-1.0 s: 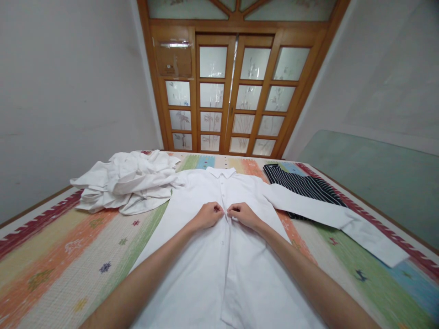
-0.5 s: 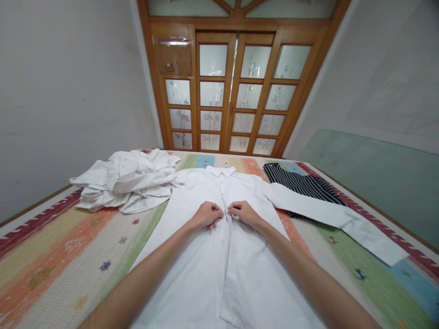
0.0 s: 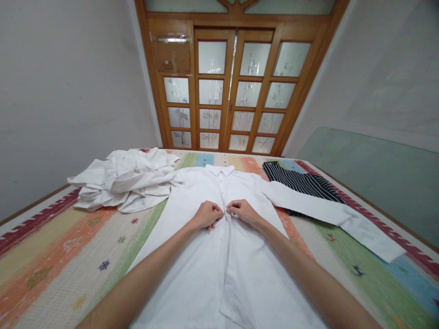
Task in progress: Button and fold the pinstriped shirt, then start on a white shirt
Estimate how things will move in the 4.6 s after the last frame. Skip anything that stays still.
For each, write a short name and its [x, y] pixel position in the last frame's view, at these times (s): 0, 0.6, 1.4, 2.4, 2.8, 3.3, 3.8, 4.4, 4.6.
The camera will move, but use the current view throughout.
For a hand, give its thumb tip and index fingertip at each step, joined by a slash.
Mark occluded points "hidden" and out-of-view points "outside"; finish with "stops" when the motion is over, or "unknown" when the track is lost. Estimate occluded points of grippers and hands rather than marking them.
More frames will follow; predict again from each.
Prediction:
left hand: [221, 216]/[221, 219] [220, 215]/[219, 219] [221, 214]/[222, 213] [222, 214]/[223, 217] [220, 215]/[222, 218] [221, 214]/[220, 214] [221, 212]/[219, 210] stops

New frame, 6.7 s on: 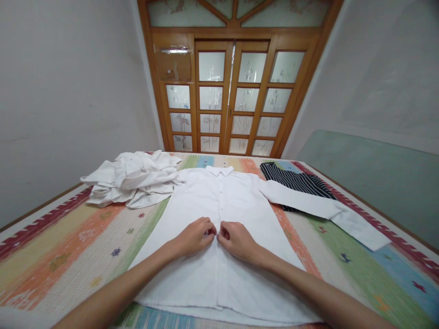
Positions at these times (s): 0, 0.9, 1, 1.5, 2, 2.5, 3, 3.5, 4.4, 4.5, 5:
left hand: [211, 237]/[216, 238] [219, 234]/[223, 236] [219, 233]/[222, 235] [222, 235]/[218, 230] [221, 231]/[212, 225] [222, 232]/[217, 231] [227, 233]/[223, 237] [219, 233]/[221, 238] [218, 232]/[219, 233] [218, 233]/[219, 234] [218, 234]/[218, 238]
right hand: [222, 236]/[222, 238] [226, 235]/[226, 233] stops

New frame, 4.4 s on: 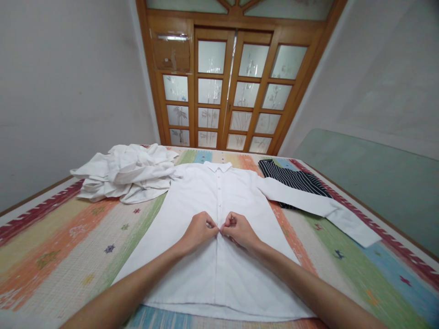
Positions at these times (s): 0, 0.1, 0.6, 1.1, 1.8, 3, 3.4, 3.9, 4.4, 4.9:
left hand: [216, 229]/[217, 230] [216, 229]/[217, 230] [215, 230]/[216, 234] [217, 229]/[217, 233] [215, 230]/[216, 233] [218, 232]/[216, 233] [218, 230]/[216, 231] [214, 231]/[215, 224] [207, 219]/[209, 217] [193, 220]/[189, 204]
right hand: [222, 229]/[227, 226] [222, 230]/[227, 226] [222, 233]/[225, 226] [221, 231]/[224, 225] [224, 230]/[228, 229] [226, 234]/[222, 232] [224, 232]/[220, 233] [223, 229]/[220, 230] [222, 234]/[222, 236] [218, 305]/[198, 271]

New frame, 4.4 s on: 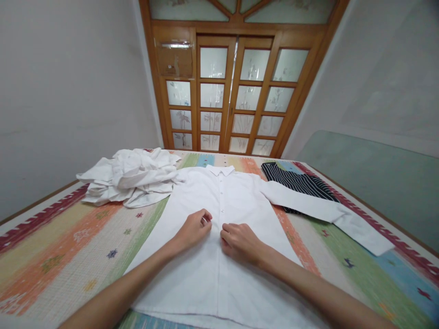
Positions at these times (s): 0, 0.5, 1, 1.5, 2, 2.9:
left hand: [209, 224]/[211, 222] [195, 225]/[191, 208] [200, 201]/[196, 192] [192, 195]/[185, 187] [193, 196]/[188, 187] [196, 187]/[189, 180]
right hand: [224, 240]/[224, 242] [220, 316]/[200, 279] [225, 320]/[205, 315] outside/[208, 321] [218, 218]/[212, 209] [238, 188]/[238, 183]

